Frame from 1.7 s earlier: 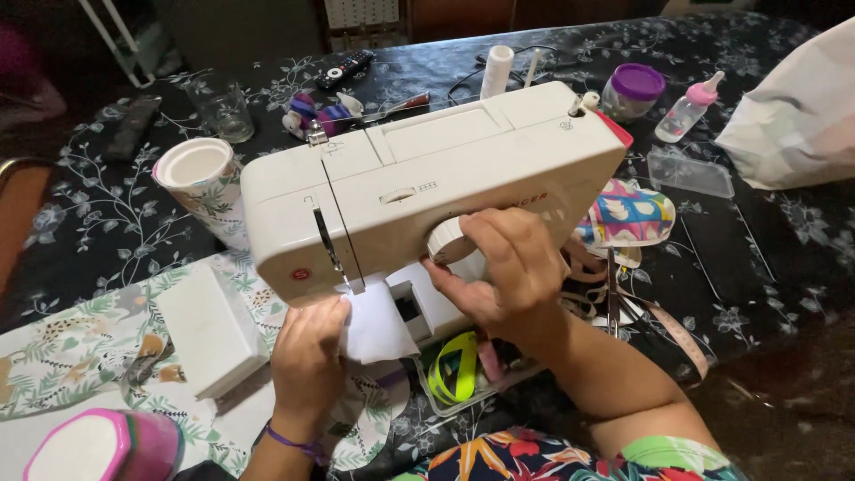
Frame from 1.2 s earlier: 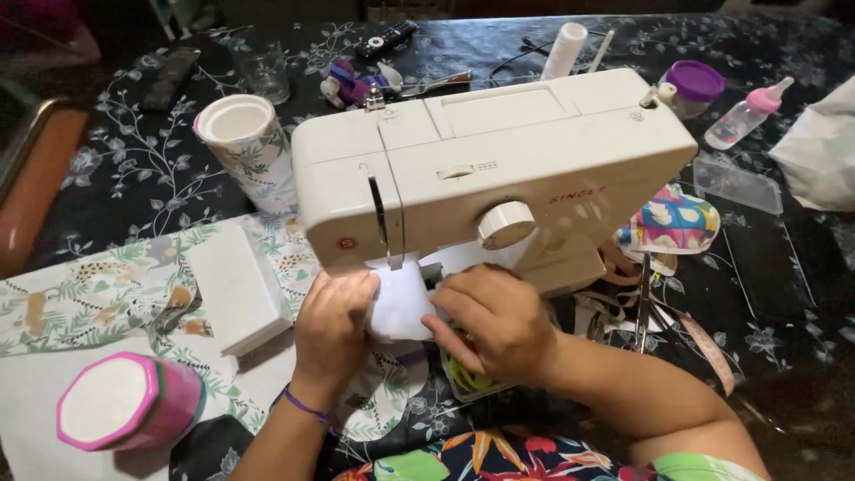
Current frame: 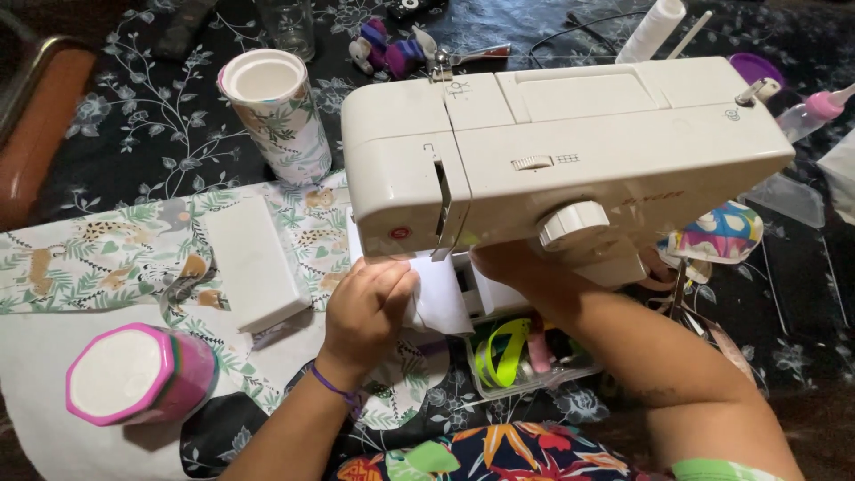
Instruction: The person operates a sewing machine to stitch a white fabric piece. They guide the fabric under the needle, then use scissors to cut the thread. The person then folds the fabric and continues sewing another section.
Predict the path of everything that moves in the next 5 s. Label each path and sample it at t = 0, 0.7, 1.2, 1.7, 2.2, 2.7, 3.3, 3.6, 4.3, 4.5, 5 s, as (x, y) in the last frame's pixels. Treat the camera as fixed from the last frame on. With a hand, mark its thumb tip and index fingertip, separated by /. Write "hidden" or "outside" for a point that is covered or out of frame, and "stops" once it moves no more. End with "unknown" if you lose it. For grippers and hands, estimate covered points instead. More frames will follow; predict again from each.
white fabric piece: (438, 294) (436, 295) (435, 295) (430, 296) (426, 293) (424, 291) (423, 292) (422, 291) (420, 288) (426, 284) (424, 282)
left hand: (411, 283)/(419, 272) (407, 283)/(413, 272) (404, 283)/(412, 274) (406, 290)/(408, 287) (407, 287)/(411, 281) (400, 289)/(405, 268) (398, 289)/(405, 266) (393, 287)/(403, 264) (386, 284)/(396, 263) (408, 293)/(415, 280) (415, 287)/(415, 286)
right hand: (477, 246)/(488, 265) (486, 238)/(495, 259) (478, 246)/(490, 261) (427, 356)/(441, 297) (432, 324)/(427, 317) (430, 320)/(426, 320) (424, 317)/(428, 321) (423, 320)/(428, 320) (422, 315)/(426, 315) stops

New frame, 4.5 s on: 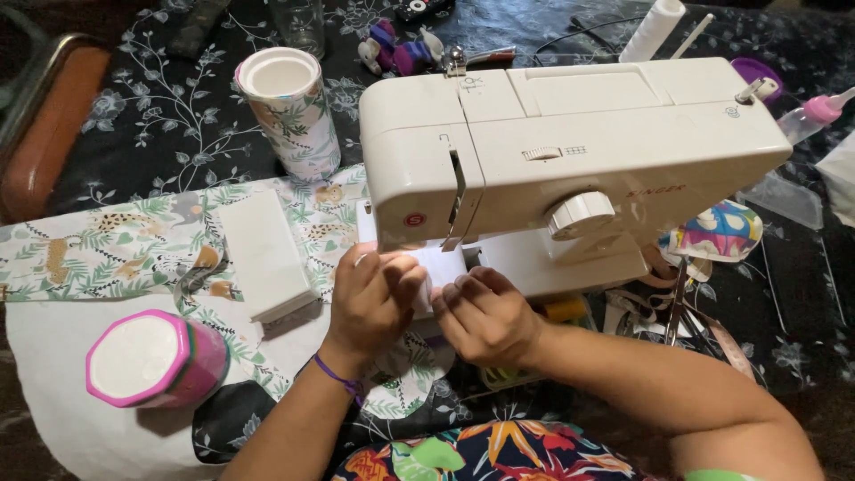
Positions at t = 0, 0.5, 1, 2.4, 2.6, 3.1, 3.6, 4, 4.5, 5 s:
white fabric piece: (437, 270) (435, 267) (435, 266) (430, 264) (431, 263) (433, 267) (418, 261) (431, 263) (421, 256) (426, 253)
left hand: (419, 280)/(425, 267) (426, 273)/(426, 273) (419, 270)/(421, 266) (412, 266)/(419, 257) (414, 268)/(420, 258) (408, 256)/(413, 253) (398, 267)/(406, 262) (395, 271)/(403, 268) (402, 263)/(410, 255) (410, 265)/(417, 246)
right hand: (433, 299)/(434, 296) (432, 300)/(434, 296) (428, 294)/(432, 290) (420, 288)/(430, 279) (425, 281)/(431, 278) (437, 289)/(444, 296) (429, 252)/(458, 283) (423, 294)/(435, 306) (439, 270)/(434, 275) (430, 257)/(437, 256)

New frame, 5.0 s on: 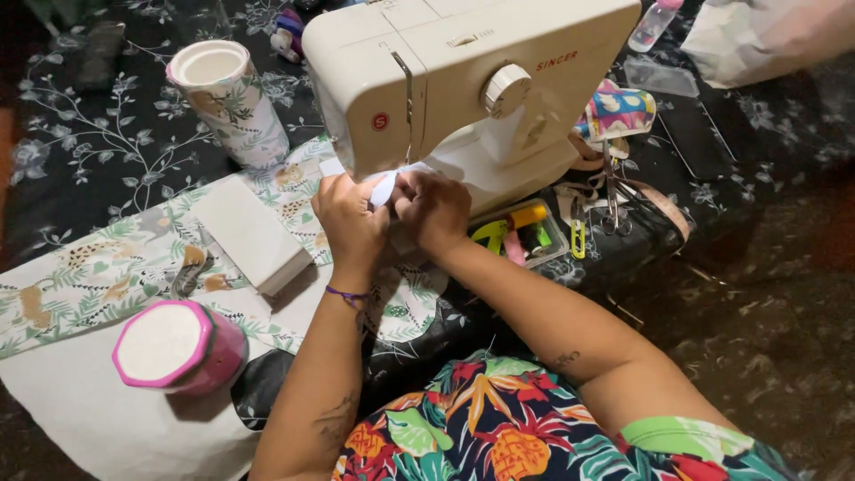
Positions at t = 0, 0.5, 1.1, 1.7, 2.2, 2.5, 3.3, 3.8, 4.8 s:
white fabric piece: (390, 188) (404, 188) (408, 189) (396, 180) (402, 172) (404, 170) (393, 178) (404, 186) (396, 173)
left hand: (380, 204)/(380, 185) (375, 206)/(380, 184) (378, 190)/(372, 189) (386, 173)/(391, 176) (390, 174)/(400, 170) (392, 174)/(401, 171) (384, 182)/(375, 193) (384, 183)/(383, 195) (393, 180)/(393, 176)
right hand: (395, 190)/(400, 188) (415, 225)/(424, 224) (473, 210)/(479, 198) (417, 189)/(415, 193) (422, 184)/(407, 184) (423, 179)/(414, 180) (418, 165)/(417, 166) (424, 169)/(425, 175) (415, 181)/(420, 185)

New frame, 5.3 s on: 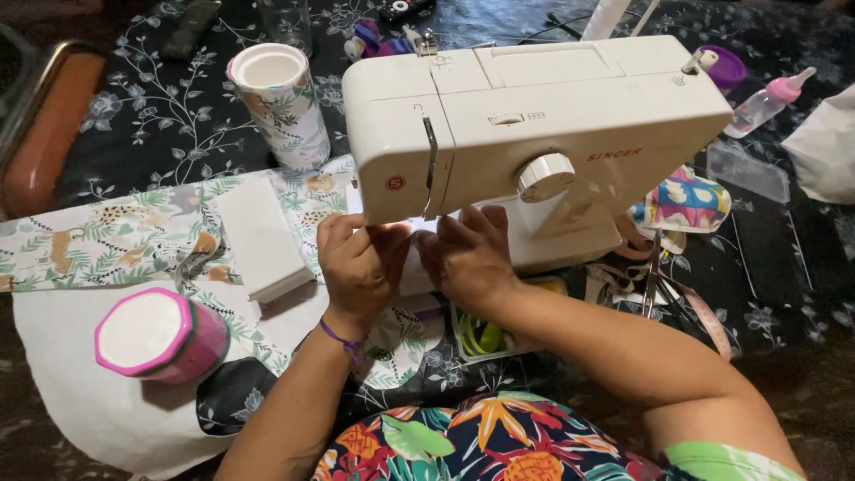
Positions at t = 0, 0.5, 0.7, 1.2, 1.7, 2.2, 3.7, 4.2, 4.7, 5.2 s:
white fabric piece: (419, 230) (416, 228) (414, 226) (414, 227) (416, 227) (426, 238) (427, 238) (421, 233) (423, 232) (429, 255)
left hand: (412, 231)/(403, 232) (410, 235)/(400, 236) (410, 238)/(399, 238) (409, 240)/(401, 240) (407, 243)/(397, 247) (404, 250)/(400, 255) (403, 245)/(398, 244) (406, 245)/(400, 246) stops
right hand: (417, 235)/(435, 253) (415, 257)/(420, 242) (412, 255)/(424, 247) (417, 253)/(427, 254) (420, 248)/(429, 257) (457, 210)/(456, 208) (405, 261)/(406, 242) (410, 249)/(423, 256) (427, 258)/(426, 252) (499, 322)/(504, 321)

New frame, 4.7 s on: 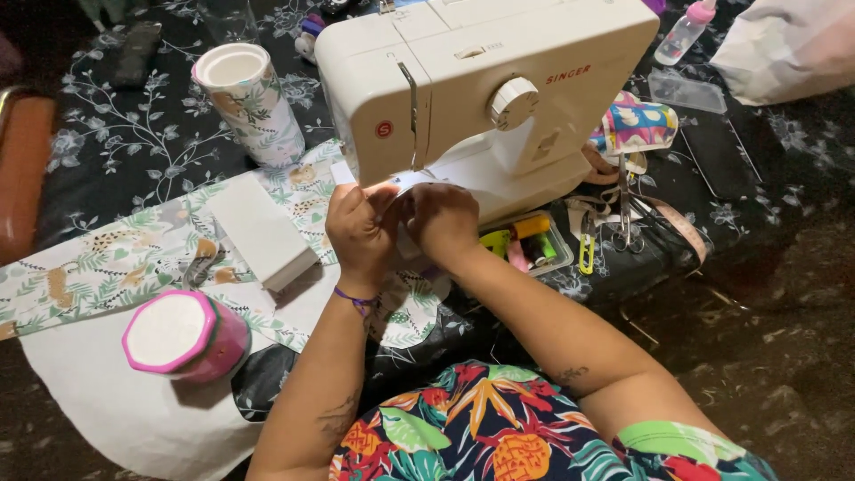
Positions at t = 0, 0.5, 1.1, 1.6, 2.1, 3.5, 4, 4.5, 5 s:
white fabric piece: (413, 183) (424, 196) (424, 180) (426, 171) (422, 179) (408, 175) stops
left hand: (405, 193)/(398, 196) (401, 192)/(400, 198) (411, 195)/(412, 191) (396, 182)/(402, 182) (400, 188)/(406, 178) (407, 177)/(412, 172) (404, 182)/(399, 185) (405, 190)/(407, 192) (412, 186)/(413, 191)
right hand: (420, 212)/(418, 208) (499, 244)/(504, 244) (431, 160)/(448, 181) (449, 177)/(448, 173) (438, 192)/(438, 182) (429, 191)/(425, 193) (423, 192)/(419, 190) (429, 202)/(423, 199) (428, 206)/(423, 202)

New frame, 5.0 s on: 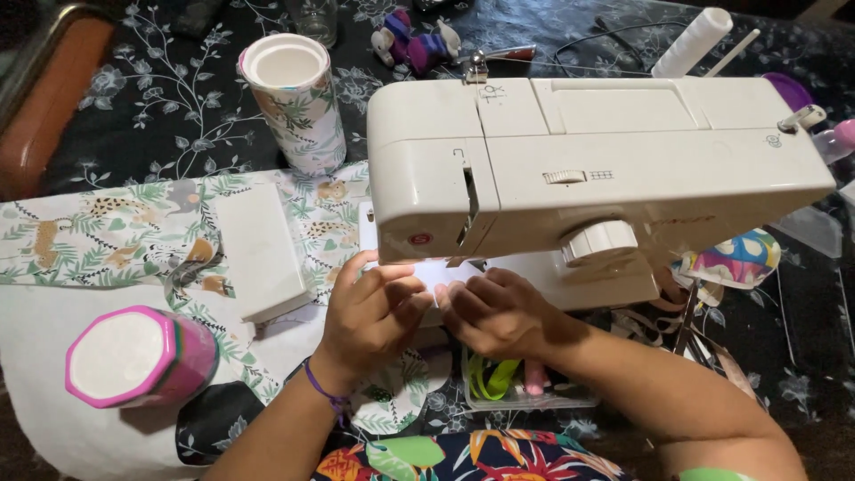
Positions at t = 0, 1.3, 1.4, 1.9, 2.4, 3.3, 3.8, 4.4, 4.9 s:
white fabric piece: (437, 277) (432, 277) (432, 276) (427, 273) (427, 270) (419, 269) (418, 268) (420, 269) (433, 266)
left hand: (434, 297)/(434, 298) (420, 282)/(419, 268) (417, 280)/(418, 269) (416, 272)/(416, 269) (414, 271)/(413, 271) (387, 210)/(389, 210) (382, 212)/(395, 209) (406, 274)/(385, 249) (404, 265)/(389, 268)
right hand: (447, 318)/(443, 304) (441, 299)/(444, 292) (440, 291)/(450, 293) (450, 287)/(454, 285) (450, 280)/(453, 280) (458, 272)/(440, 268) (449, 267)/(467, 286) (448, 255)/(471, 284) (467, 235)/(480, 245)

